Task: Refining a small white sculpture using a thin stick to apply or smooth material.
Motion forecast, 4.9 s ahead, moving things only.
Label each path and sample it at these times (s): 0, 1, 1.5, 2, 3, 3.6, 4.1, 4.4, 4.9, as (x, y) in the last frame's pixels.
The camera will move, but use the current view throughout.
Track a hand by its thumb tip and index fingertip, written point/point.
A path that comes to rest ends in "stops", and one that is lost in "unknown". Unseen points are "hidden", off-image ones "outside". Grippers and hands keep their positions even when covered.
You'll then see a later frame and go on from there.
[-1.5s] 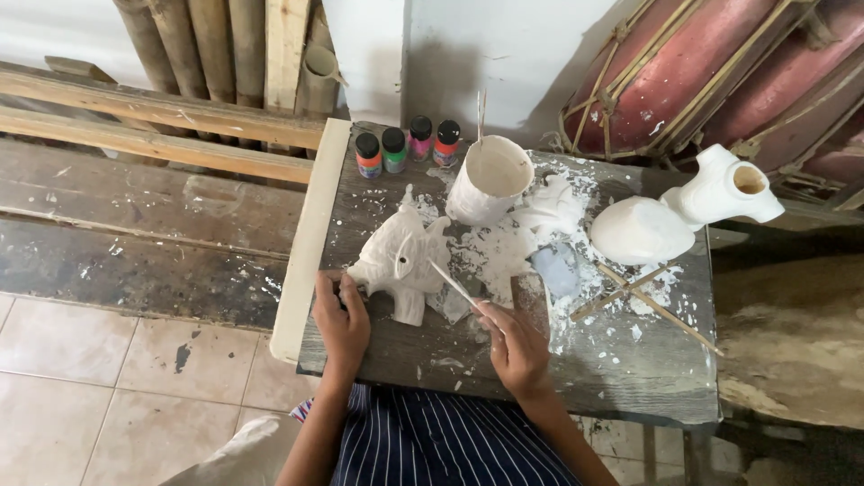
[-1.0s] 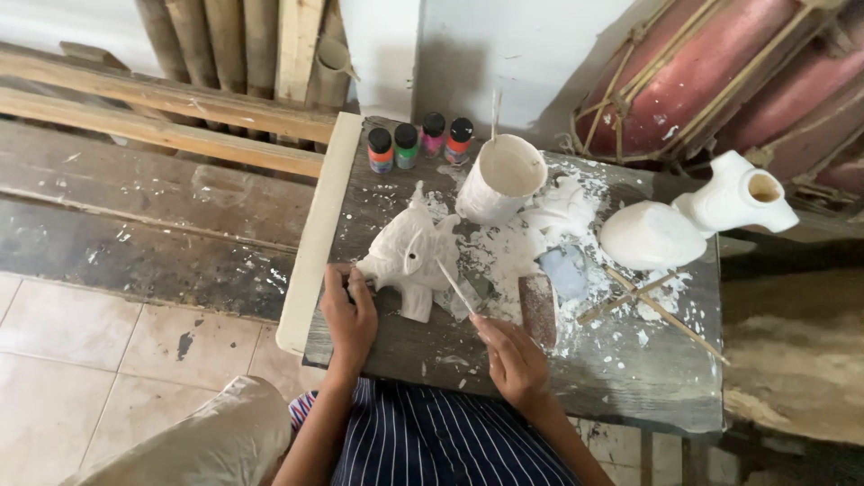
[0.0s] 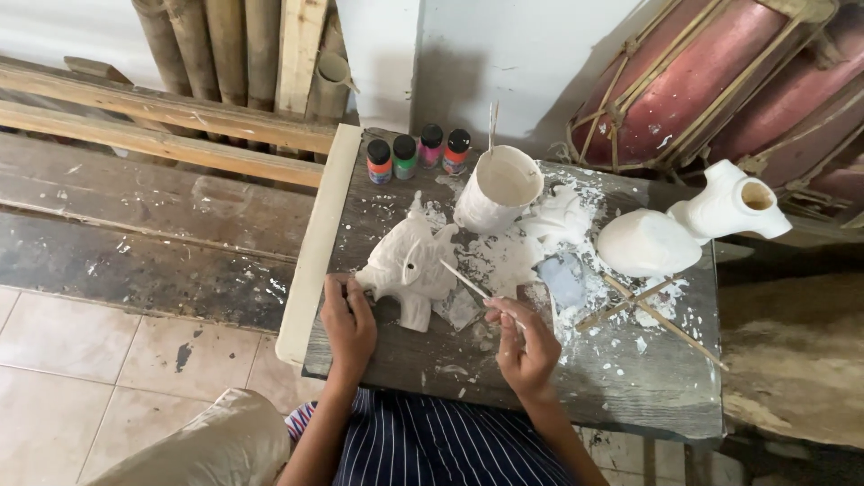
thin white stick: (477, 289) (517, 176) (546, 181) (473, 270) (465, 284) (464, 279) (476, 273) (475, 282) (483, 267)
right hand: (506, 317)/(500, 304) (505, 187)/(501, 179) (587, 169)/(570, 173) (514, 262)/(496, 270) (507, 286)/(491, 288) (501, 286)/(485, 286) (518, 278)/(501, 277) (514, 289)/(497, 289) (525, 274)/(508, 274)

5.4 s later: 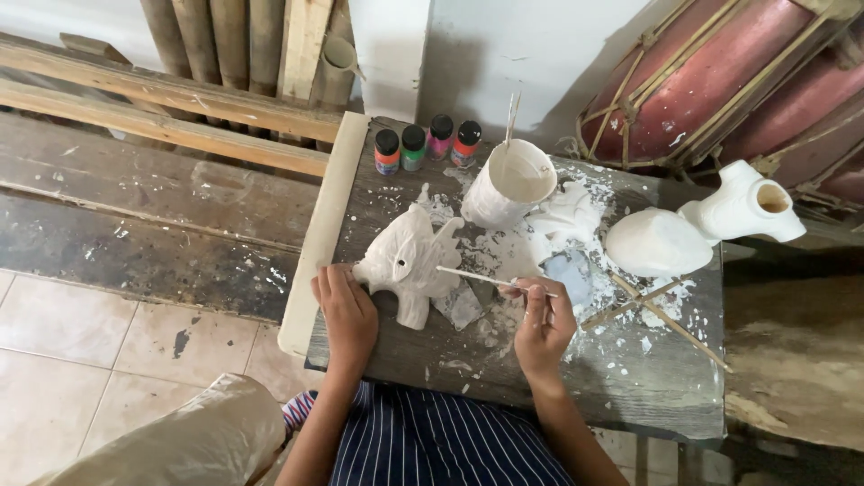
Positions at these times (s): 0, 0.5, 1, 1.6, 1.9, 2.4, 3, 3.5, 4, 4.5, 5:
thin white stick: (493, 281) (484, 286) (501, 261) (499, 252) (492, 254) (474, 271) (479, 254) (480, 255) (478, 276) (490, 262) (481, 260)
right hand: (538, 287)/(517, 287) (527, 285)/(509, 289) (544, 266)/(526, 266) (542, 257)/(523, 259) (537, 255)/(518, 256) (516, 265)/(498, 271) (520, 253)/(502, 256) (527, 257)/(507, 261) (521, 274)/(501, 278) (540, 269)/(519, 271) (527, 264)/(507, 264)

